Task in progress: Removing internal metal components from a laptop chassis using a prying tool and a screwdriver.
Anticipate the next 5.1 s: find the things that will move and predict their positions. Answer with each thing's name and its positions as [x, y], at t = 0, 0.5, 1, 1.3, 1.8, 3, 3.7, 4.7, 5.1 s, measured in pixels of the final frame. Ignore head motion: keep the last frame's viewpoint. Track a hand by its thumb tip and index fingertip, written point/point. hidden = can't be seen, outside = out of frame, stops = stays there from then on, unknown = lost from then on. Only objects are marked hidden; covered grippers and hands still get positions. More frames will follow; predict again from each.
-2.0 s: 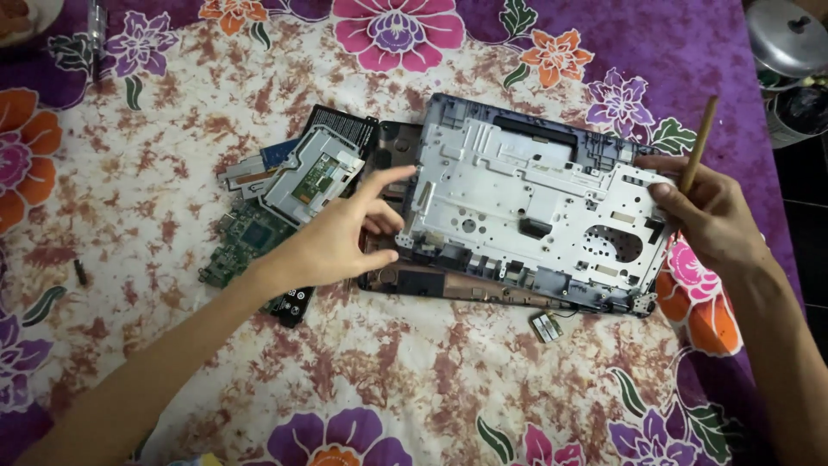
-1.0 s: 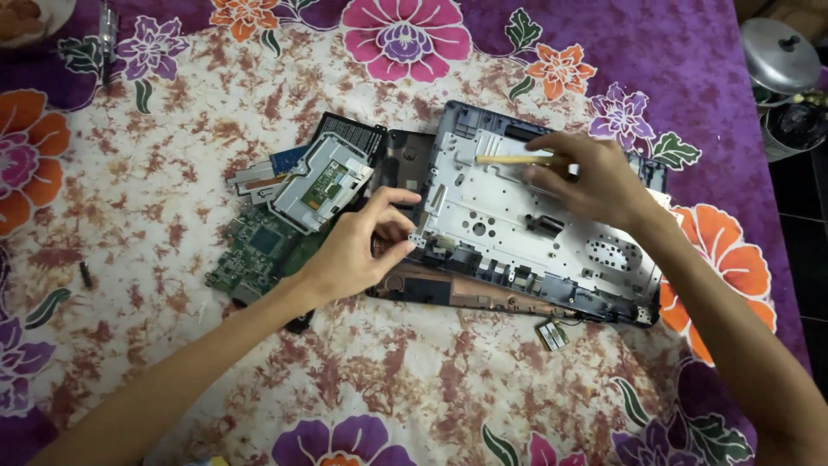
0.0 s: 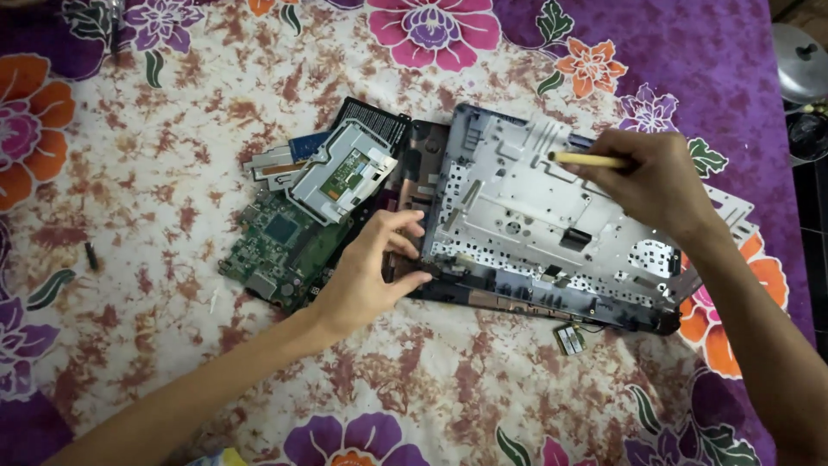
silver perforated metal plate: [582, 217] [575, 214] [572, 216] [563, 223] [564, 225] [560, 228] [552, 229] [562, 228] [550, 229]
thin brush with yellow wooden handle: [603, 160] [568, 144] [577, 142] [550, 163] [552, 162] [550, 171] [523, 178] [524, 207] [527, 174]
left hand: [428, 279]/[418, 218] [428, 278]/[423, 221] [420, 281]/[419, 230] [419, 279]/[417, 233] [420, 281]/[420, 239] [427, 279]/[431, 242] [525, 312]/[541, 289] [536, 309]/[537, 307] [533, 324]/[538, 307]
right hand: [578, 174]/[581, 164] [538, 162]/[551, 169] [543, 158]/[552, 164] [525, 175]/[547, 183] [523, 176]/[546, 190] [521, 183]/[545, 189] [515, 178]/[538, 184] [521, 186]/[556, 188] [514, 180]/[538, 191]

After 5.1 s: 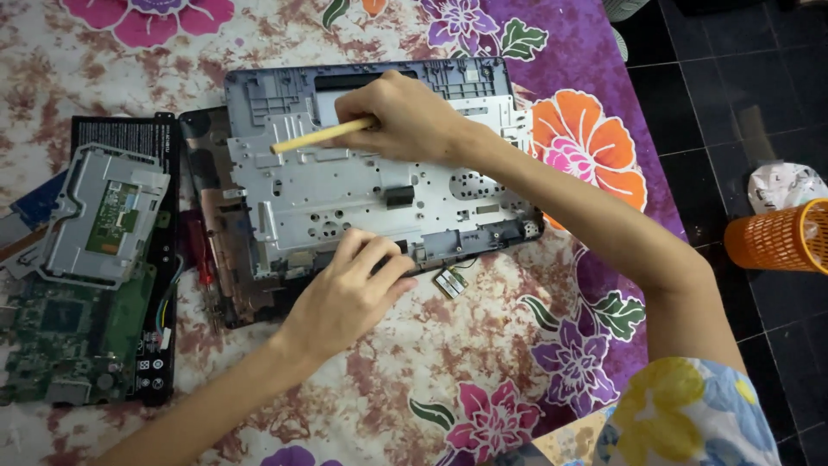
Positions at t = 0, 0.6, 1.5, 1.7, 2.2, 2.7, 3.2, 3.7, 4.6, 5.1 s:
silver perforated metal plate: [388, 181] [389, 182] [387, 180] [393, 177] [389, 183] [385, 186] [381, 189] [374, 194] stops
thin brush with yellow wooden handle: [336, 131] [346, 138] [358, 137] [358, 136] [336, 130] [331, 104] [293, 107] [241, 126] [252, 94] [240, 114]
left hand: [412, 284]/[408, 267] [415, 286]/[412, 237] [413, 277]/[430, 238] [415, 276]/[427, 237] [412, 277]/[420, 243] [416, 288]/[394, 205] [361, 310]/[338, 216] [362, 308]/[338, 228] [359, 308]/[335, 232] [362, 303]/[337, 239]
right hand: [325, 144]/[359, 145] [337, 143]/[355, 140] [338, 149]/[353, 147] [353, 152]/[345, 127] [334, 146]/[330, 128] [336, 150]/[332, 121] [309, 139]/[296, 116] [263, 141]/[253, 127] [281, 149]/[252, 118] [281, 154]/[238, 111]

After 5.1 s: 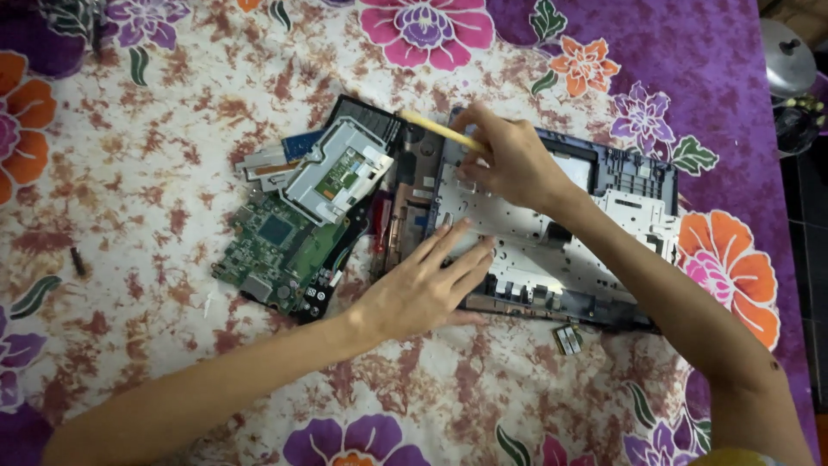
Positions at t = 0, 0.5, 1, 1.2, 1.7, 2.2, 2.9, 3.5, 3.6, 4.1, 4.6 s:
thin brush with yellow wooden handle: [453, 135] [674, 109] [667, 165] [671, 163] [660, 171] [650, 171] [657, 174] [643, 161] [645, 157] [669, 179] [678, 186]
left hand: [488, 320]/[493, 259] [499, 326]/[491, 253] [527, 300]/[496, 252] [525, 297]/[494, 252] [522, 293]/[491, 250] [519, 294]/[493, 248] [618, 334]/[651, 287] [625, 334]/[642, 290] [624, 332]/[641, 289] [443, 181]/[447, 152] [428, 189]/[421, 147]
right hand: [465, 175]/[455, 132] [659, 162]/[652, 147] [665, 214]/[657, 204] [667, 214]/[659, 203] [659, 228]/[659, 207] [652, 229]/[663, 218] [657, 223]/[670, 205] [653, 220]/[652, 169] [649, 219]/[653, 165] [663, 220]/[668, 185] [655, 225]/[654, 200]

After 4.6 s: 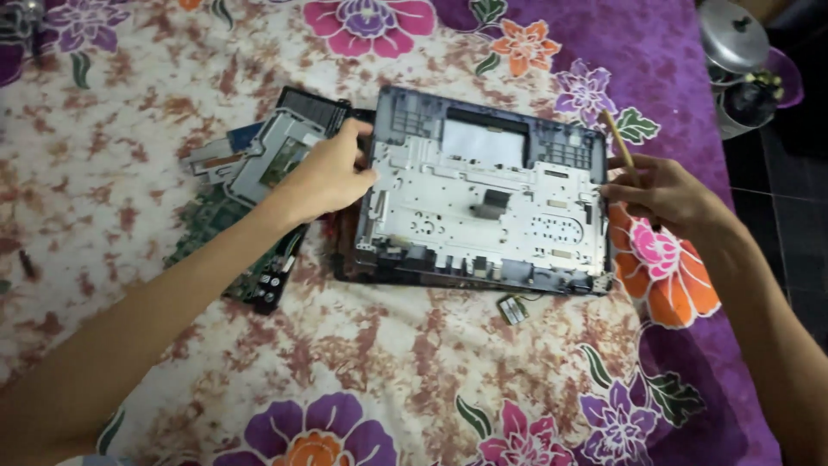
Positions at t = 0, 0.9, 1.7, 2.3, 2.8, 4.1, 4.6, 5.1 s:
silver perforated metal plate: [486, 211] [477, 213] [462, 210] stops
blue-grey laptop palm rest chassis: [489, 192] [476, 195] [464, 196] stops
thin brush with yellow wooden handle: [625, 155] [608, 149] [595, 145] [665, 90] [590, 112] [606, 156] [599, 146] [606, 152]
left hand: [377, 170]/[370, 131] [398, 224]/[397, 189] [434, 259]/[424, 191] [486, 263]/[471, 186] [494, 263]/[475, 195] [492, 258]/[497, 189] [536, 318]/[567, 261] [532, 302]/[566, 264]
right hand: [606, 194]/[605, 172] [597, 187]/[595, 150] [593, 194]/[592, 152] [631, 141]/[619, 135] [583, 151]/[578, 160] [588, 199]/[589, 188] [578, 186]/[577, 178] [577, 185]/[575, 175]

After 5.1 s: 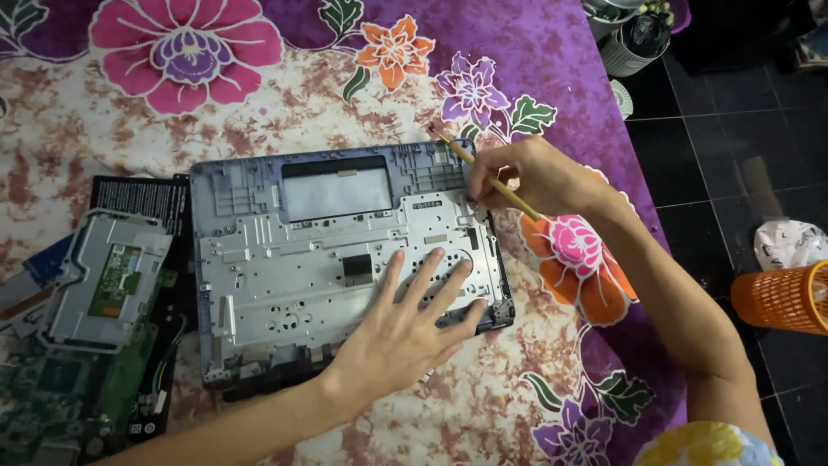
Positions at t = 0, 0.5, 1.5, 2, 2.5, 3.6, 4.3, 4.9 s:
thin brush with yellow wooden handle: [492, 180] [487, 173] [382, 180] stops
red-handled screwdriver: hidden hidden hidden hidden hidden [328, 227] [378, 249] [367, 252]
left hand: [460, 350]/[484, 302] [468, 349]/[487, 299] [483, 353]/[498, 298] [483, 357]/[497, 295] [487, 357]/[500, 294] [461, 361]/[479, 330] [274, 292]/[279, 267] [278, 298]/[278, 274]
right hand: [479, 205]/[473, 197] [471, 194]/[460, 188] [210, 335]/[209, 337] [216, 328]/[214, 329] [198, 343]/[201, 339] [336, 238]/[313, 225] [390, 256]/[378, 243] [379, 268]/[370, 256]

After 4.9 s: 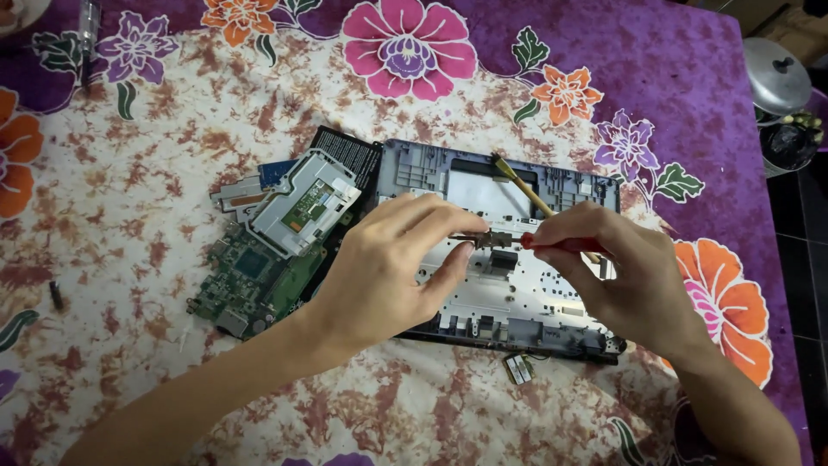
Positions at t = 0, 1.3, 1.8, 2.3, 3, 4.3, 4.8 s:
red-handled screwdriver: [533, 241] [536, 240] [535, 244] [535, 249] [543, 244] [551, 242] [553, 245]
left hand: [473, 248]/[481, 229] [472, 252]/[467, 246] [470, 243]/[475, 236] [477, 254]/[468, 259] [439, 210]/[454, 211] [460, 227]/[470, 209] [458, 231]/[467, 215]
right hand: [542, 256]/[543, 242] [539, 253]/[553, 237] [541, 258]/[549, 239] [544, 264]/[549, 243] [551, 262]/[563, 240] [553, 254]/[569, 237] [554, 259]/[575, 241]

